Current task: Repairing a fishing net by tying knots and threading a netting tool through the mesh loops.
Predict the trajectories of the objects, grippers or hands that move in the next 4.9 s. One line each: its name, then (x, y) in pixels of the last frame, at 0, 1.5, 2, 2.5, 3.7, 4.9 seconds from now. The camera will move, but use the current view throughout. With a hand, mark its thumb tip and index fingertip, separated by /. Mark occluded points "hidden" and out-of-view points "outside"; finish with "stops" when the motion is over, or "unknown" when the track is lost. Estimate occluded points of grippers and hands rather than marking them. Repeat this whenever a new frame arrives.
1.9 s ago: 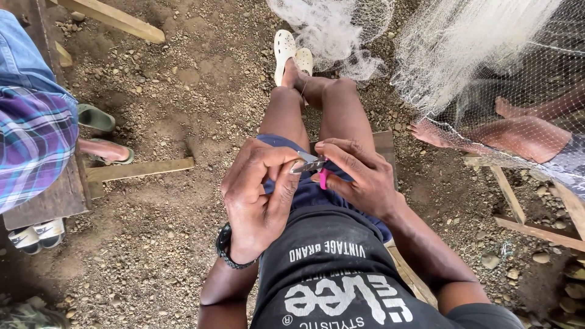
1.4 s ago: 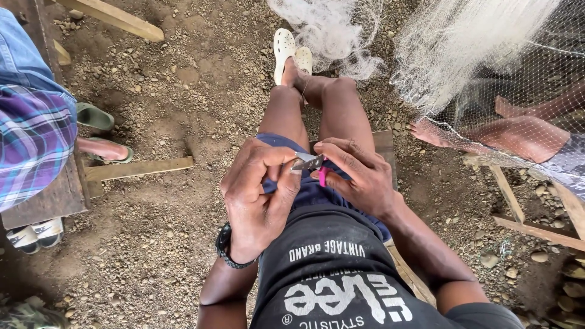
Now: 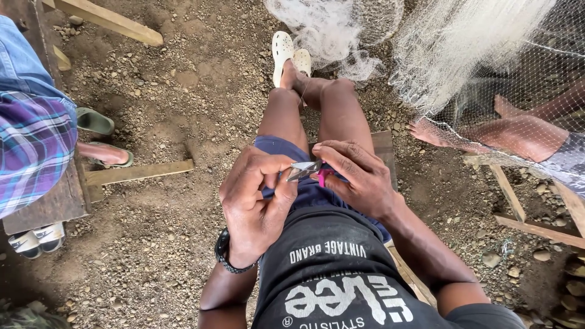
pink-handled scissors: (314, 172) (378, 181) (383, 188) stops
blue netting needle: hidden (255, 176) (288, 224) (329, 284) (573, 199) (354, 169)
white mesh fishing net: (343, 27) (343, 27) (343, 27) (343, 27) (243, 65) (263, 82)
left hand: (290, 167)/(293, 167) (237, 147)/(236, 137) (270, 155)/(279, 124) outside (218, 100)/(221, 95) (241, 115)/(255, 116)
right hand: (317, 169)/(314, 150) (376, 188)/(381, 178) (294, 209)/(286, 169) (312, 274)/(319, 260) outside (319, 155)/(315, 150)

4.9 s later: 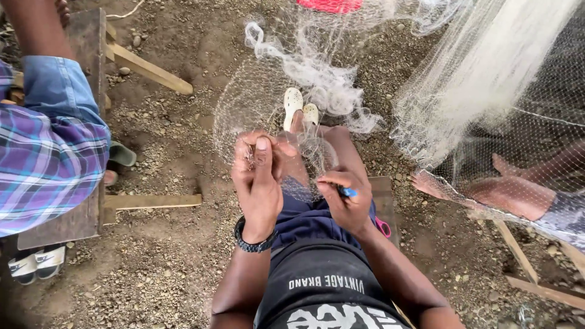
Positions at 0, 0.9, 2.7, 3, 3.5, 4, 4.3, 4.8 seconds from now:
blue netting needle: (347, 192) (320, 204) hidden (560, 180) (503, 157) (484, 142) (505, 140) (513, 150)
white mesh fishing net: (279, 114) (277, 125) (276, 133) (256, 131) (237, 105) (213, 82) (221, 75) (232, 78)
left hand: (259, 141)/(270, 144) (273, 148)/(283, 151) (282, 173)/(284, 165) (263, 164)/(257, 154) (224, 141)/(221, 132) (196, 124)/(197, 119) (198, 131)/(198, 128) (197, 126)/(199, 121)
right hand: (320, 182)/(316, 177) (303, 190)/(295, 189) (570, 174)/(549, 165) (523, 182)/(509, 162) (495, 172)/(483, 174) (510, 132)/(500, 120) (535, 133)/(532, 120) (569, 137)/(576, 125)

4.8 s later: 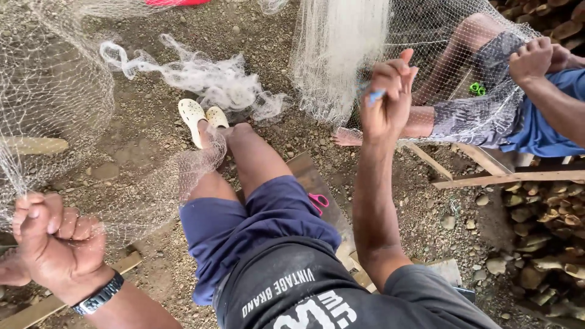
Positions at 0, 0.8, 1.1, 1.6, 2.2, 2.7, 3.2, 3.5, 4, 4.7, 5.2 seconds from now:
blue netting needle: (377, 96) (260, 185) (256, 187) (258, 179) (269, 165) (291, 140) (308, 107) (334, 102) (249, 313) (202, 204) (343, 162)
white mesh fishing net: (59, 133) (36, 174) (34, 181) (40, 174) (43, 163) (38, 151) (60, 143) (98, 151) (123, 143) (141, 176) (121, 176)
left hand: (35, 211)/(33, 205) (3, 176)/(1, 174) (0, 178)/outside (2, 183)/(2, 180) (14, 190)/(10, 185) (31, 191)/(22, 190) (63, 196)/(60, 190) (100, 194)/(94, 181) (159, 181)/(155, 169) (165, 214)/(177, 210) (162, 212)/(155, 203)
right hand: (414, 66)/(413, 55) (269, 189)/(260, 183) (265, 197)/(253, 186) (260, 185)/(253, 174) (263, 168)/(270, 166) (292, 142)/(279, 148) (328, 102)/(314, 93) (347, 100)/(329, 95) (254, 301)/(212, 303) (203, 207)/(185, 184) (372, 140)/(373, 128)

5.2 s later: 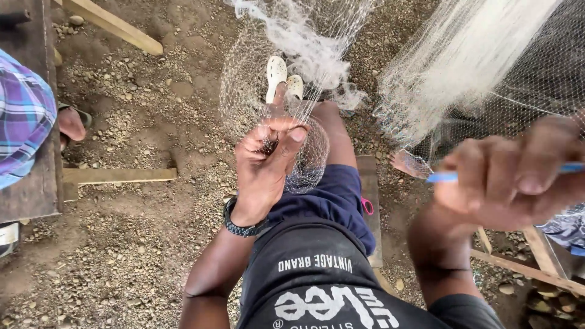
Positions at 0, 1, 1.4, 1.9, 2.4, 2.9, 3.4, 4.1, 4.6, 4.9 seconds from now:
blue netting needle: (503, 173) outside (498, 142) (298, 241) (287, 140) (445, 271) (453, 243) (406, 222) (402, 211) (399, 199)
white mesh fishing net: (283, 91) (286, 79) (283, 83) (263, 94) (257, 91) (273, 99) (265, 100) (281, 93) stops
left hand: (297, 140)/(295, 129) (307, 129)/(299, 122) (286, 136)/(291, 128) (266, 135)/(264, 127) (259, 136)/(264, 136) (277, 149)/(276, 138) (283, 151)/(279, 140) (272, 116)/(280, 116) (254, 114)/(279, 115) (296, 129)/(288, 113)
right hand: (543, 167)/outside outside (459, 151)/(448, 137) (322, 238)/(291, 205) (299, 132)/(295, 124) (515, 317)/(455, 266) (423, 226)/(414, 213) (387, 220)/(376, 213) (383, 208)/(369, 196) (414, 193)/(364, 180)

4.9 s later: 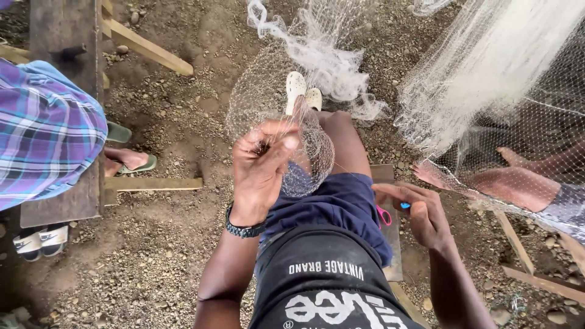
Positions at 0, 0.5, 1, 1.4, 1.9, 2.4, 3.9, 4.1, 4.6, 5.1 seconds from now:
blue netting needle: (405, 206) (311, 107) (312, 113) (314, 108) (306, 153) (576, 199) (395, 196) (496, 189) (375, 240) (345, 257)
white mesh fishing net: (283, 101) (271, 102) (276, 105) (276, 104) (288, 107) (285, 108) (297, 101) (280, 100) (274, 99) (292, 116)
left hand: (296, 136)/(288, 122) (273, 145)/(276, 139) (276, 142)/(281, 139) (277, 145)/(281, 140) (304, 152)/(305, 143) (300, 160)/(299, 140) (303, 143)/(310, 133) (282, 138)/(287, 131) (272, 135)/(279, 128) (285, 152)/(294, 149)
right hand: (419, 200)/(371, 186) (321, 106)/(318, 96) (320, 110)/(317, 104) (321, 110)/(321, 103) (320, 142)/(316, 131) (555, 184)/(554, 193) (382, 191)/(351, 154) (495, 183)/(480, 172) (359, 223)/(351, 214) (335, 236)/(321, 230)

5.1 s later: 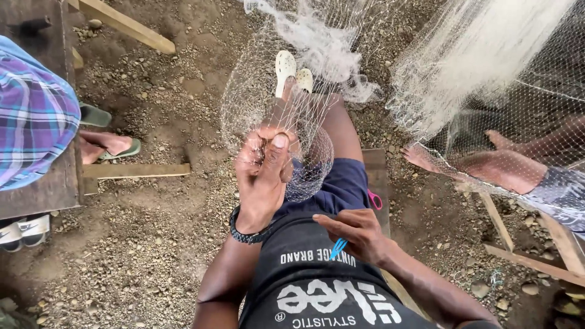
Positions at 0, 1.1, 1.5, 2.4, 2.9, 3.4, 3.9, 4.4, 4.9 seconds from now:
blue netting needle: (339, 248) (363, 166) (331, 141) (423, 191) (364, 203) (304, 150) (336, 193) (481, 159) (307, 236)
white mesh fishing net: (283, 101) (309, 94) (312, 98) (284, 95) (280, 98) (276, 107) (278, 113) (273, 107) (287, 94)
left hand: (277, 140)/(286, 136) (314, 150)/(309, 140) (304, 159)/(313, 145) (303, 142)/(299, 129) (278, 133)/(289, 122) (265, 150)/(289, 135) (285, 160)/(284, 136) (290, 164)/(281, 147) (309, 143)/(306, 138)
right hand: (329, 226)/(315, 221) (396, 146)/(377, 133) (347, 134)/(342, 126) (415, 197)/(418, 170) (366, 209)/(354, 179) (313, 146)/(311, 133) (319, 199)/(317, 191) (476, 158)/(461, 147) (324, 255)/(288, 210)

